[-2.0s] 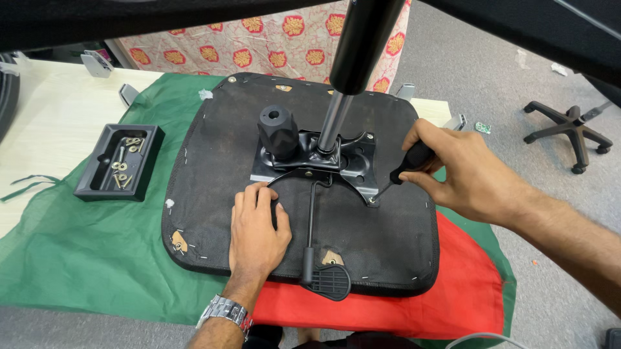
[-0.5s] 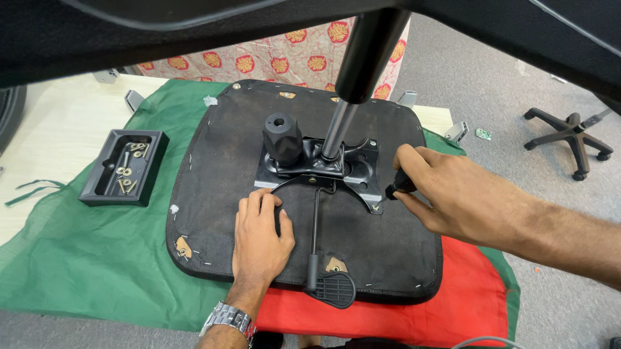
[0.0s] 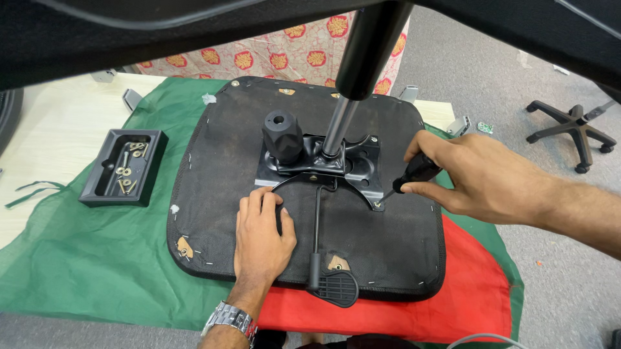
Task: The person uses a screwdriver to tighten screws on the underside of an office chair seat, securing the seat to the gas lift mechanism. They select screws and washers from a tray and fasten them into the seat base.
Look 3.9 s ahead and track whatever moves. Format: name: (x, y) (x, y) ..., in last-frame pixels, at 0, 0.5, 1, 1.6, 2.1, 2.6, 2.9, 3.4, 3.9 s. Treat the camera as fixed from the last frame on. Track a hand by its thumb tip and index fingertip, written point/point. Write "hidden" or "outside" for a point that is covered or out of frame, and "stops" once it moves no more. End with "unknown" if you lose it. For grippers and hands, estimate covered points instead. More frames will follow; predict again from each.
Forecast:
black-handled flathead screwdriver: (409, 175) (409, 165) (401, 169) (409, 168) (405, 163) (415, 165) (409, 171) (401, 163) (402, 168)
right hand: (403, 191)/(410, 160) (396, 165)/(425, 153) (393, 181)/(397, 153) (401, 173)/(411, 152) (413, 162)/(395, 151) (423, 164)/(463, 155) (405, 178)/(436, 153) (393, 165)/(425, 158) (395, 170)/(405, 166)

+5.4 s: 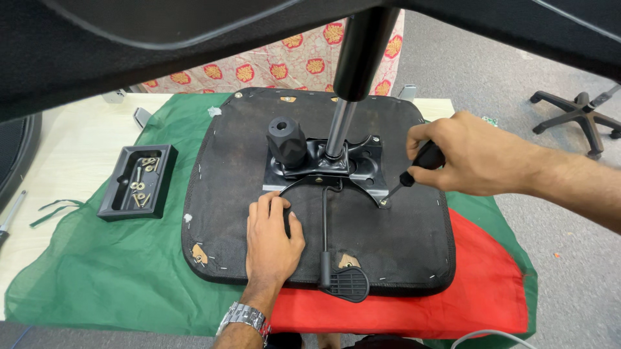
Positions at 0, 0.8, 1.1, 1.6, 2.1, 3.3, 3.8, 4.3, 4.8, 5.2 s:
black-handled flathead screwdriver: (416, 170) (417, 168) (415, 165) (413, 170) (416, 171) (277, 159) (274, 157) (270, 148) (261, 165) (258, 159)
left hand: (294, 215)/(288, 205) (292, 216)/(287, 208) (292, 216)/(288, 209) (290, 217)/(285, 210) (290, 219)/(283, 209) (265, 225)/(262, 209) stops
right hand: (410, 174)/(411, 157) (412, 168)/(429, 162) (405, 165)/(426, 154) (413, 180)/(446, 162) (415, 179)/(436, 156) (263, 160)/(285, 159) (259, 162)/(288, 158) (268, 155)/(293, 146) (258, 172)/(270, 165) (248, 161)/(274, 168)

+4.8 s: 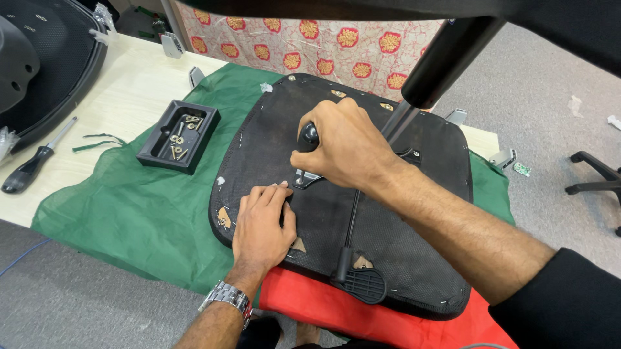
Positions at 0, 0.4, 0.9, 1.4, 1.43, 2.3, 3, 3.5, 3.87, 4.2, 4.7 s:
black-handled flathead screwdriver: (307, 147) (307, 141) (343, 182) (321, 175) (318, 175) (314, 169) (303, 178) (280, 186) (245, 162) (210, 146) (233, 166)
brass-colored screw: (181, 154) (181, 154) (181, 154) (181, 154) (181, 154) (181, 154) (181, 154) (186, 151) (203, 148) (207, 157) (229, 177)
left hand: (288, 206)/(288, 188) (289, 208)/(288, 190) (285, 206)/(285, 189) (275, 207)/(273, 186) (273, 208)/(272, 186) (154, 155)/(160, 150) (157, 165)/(147, 157) (165, 152)/(163, 153) (171, 142)/(179, 148) (173, 147)/(182, 156) (186, 173)/(193, 183)
right hand: (303, 154)/(314, 149) (297, 140)/(319, 153) (330, 187)/(339, 179) (315, 176)/(321, 171) (312, 175)/(319, 169) (313, 183)/(324, 170) (302, 195)/(312, 185) (274, 202)/(276, 208) (208, 174)/(221, 180) (165, 158)/(180, 152) (204, 174)/(208, 174)

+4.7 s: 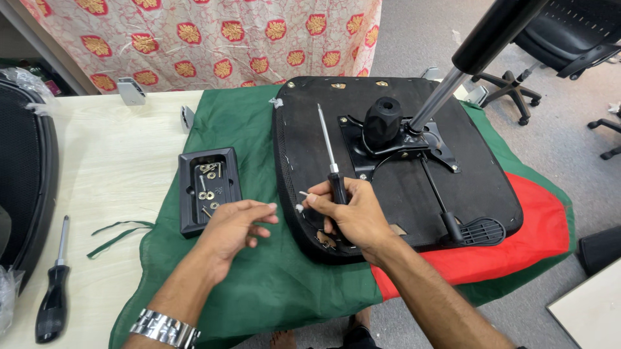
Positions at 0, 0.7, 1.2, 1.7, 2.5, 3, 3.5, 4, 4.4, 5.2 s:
black-handled flathead screwdriver: (336, 179) (370, 186) (367, 186) (366, 185) (367, 185) (366, 185) (437, 195) (396, 215) (370, 220) (354, 219)
brass-colored screw: (305, 194) hidden hidden hidden hidden hidden (401, 204) (365, 230) (339, 236) (326, 236)
left hand: (273, 207)/(275, 215) (210, 209)/(205, 200) (207, 198)/(202, 196) (215, 179)/(209, 174) (214, 191)/(207, 185) (213, 188)/(210, 186) (256, 190)/(250, 186) (323, 235)/(324, 229) (319, 240)/(325, 229) (320, 246)/(324, 232)
right hand: (311, 198)/(308, 198) (346, 203)/(347, 201) (345, 205)/(344, 202) (343, 206)/(345, 204) (343, 205)/(344, 202) (344, 206)/(345, 202) (414, 203)/(408, 203) (374, 229)/(369, 228) (349, 236)/(344, 236) (339, 235)/(333, 239)

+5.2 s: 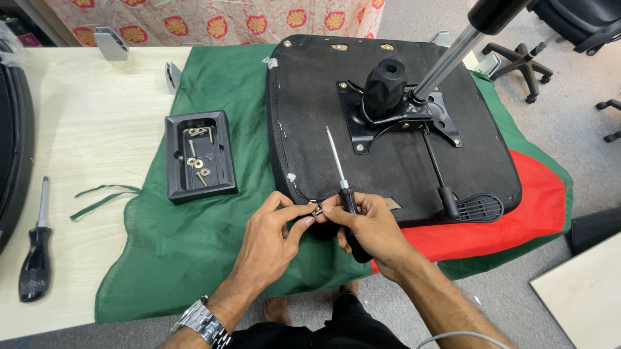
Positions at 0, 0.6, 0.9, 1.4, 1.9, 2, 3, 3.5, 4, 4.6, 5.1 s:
black-handled flathead screwdriver: (346, 194) (327, 195) (339, 192) (331, 195) (348, 205) (355, 205) (377, 185) (378, 185) (379, 184) (371, 171) (380, 151)
left hand: (311, 220)/(315, 206) (308, 221)/(311, 210) (307, 222)/(310, 210) (309, 226)/(310, 208) (321, 223)/(319, 203) (327, 218)/(321, 207) (324, 218)/(328, 211) (331, 219)/(321, 211) (328, 216)/(323, 210) (330, 220)/(322, 214) (323, 218)/(327, 211)
right hand: (330, 209)/(324, 213) (314, 205)/(335, 217) (319, 201)/(329, 220) (312, 213)/(318, 214) (323, 218)/(328, 226) (333, 212)/(335, 223) (355, 193)/(355, 198) (358, 193)/(357, 198) (359, 193)/(357, 199) (368, 199)/(375, 165) (381, 162)/(404, 132)

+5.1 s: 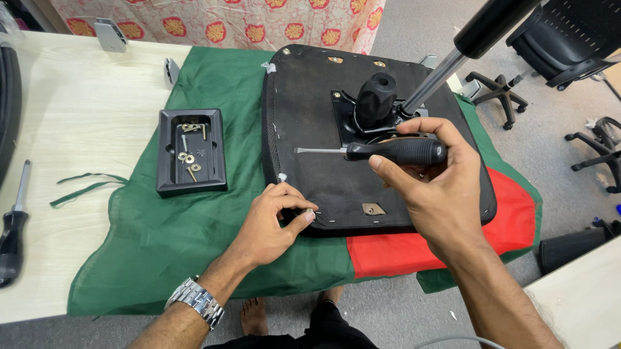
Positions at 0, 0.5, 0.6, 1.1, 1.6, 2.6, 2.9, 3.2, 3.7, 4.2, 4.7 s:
black-handled flathead screwdriver: (374, 151) (369, 162) (365, 164) (362, 166) (363, 159) (343, 169) (347, 167) (346, 164) (351, 165) (338, 164) (338, 168)
left hand: (312, 217)/(317, 211) (315, 218)/(312, 211) (315, 218)/(313, 211) (314, 219)/(313, 212) (313, 220)/(313, 214) (314, 226)/(310, 214) (315, 223)/(305, 216) (312, 223)/(305, 215) (312, 222)/(307, 214) (310, 224)/(309, 209) (310, 221)/(309, 209)
right hand: (374, 161)/(397, 135) (352, 154)/(365, 158) (350, 157)/(363, 161) (345, 159)/(360, 162) (346, 171)/(357, 139) (322, 197)/(329, 182) (330, 192)/(333, 175) (336, 187)/(331, 172) (329, 191)/(335, 177) (316, 190)/(326, 176) (314, 196)/(325, 181)

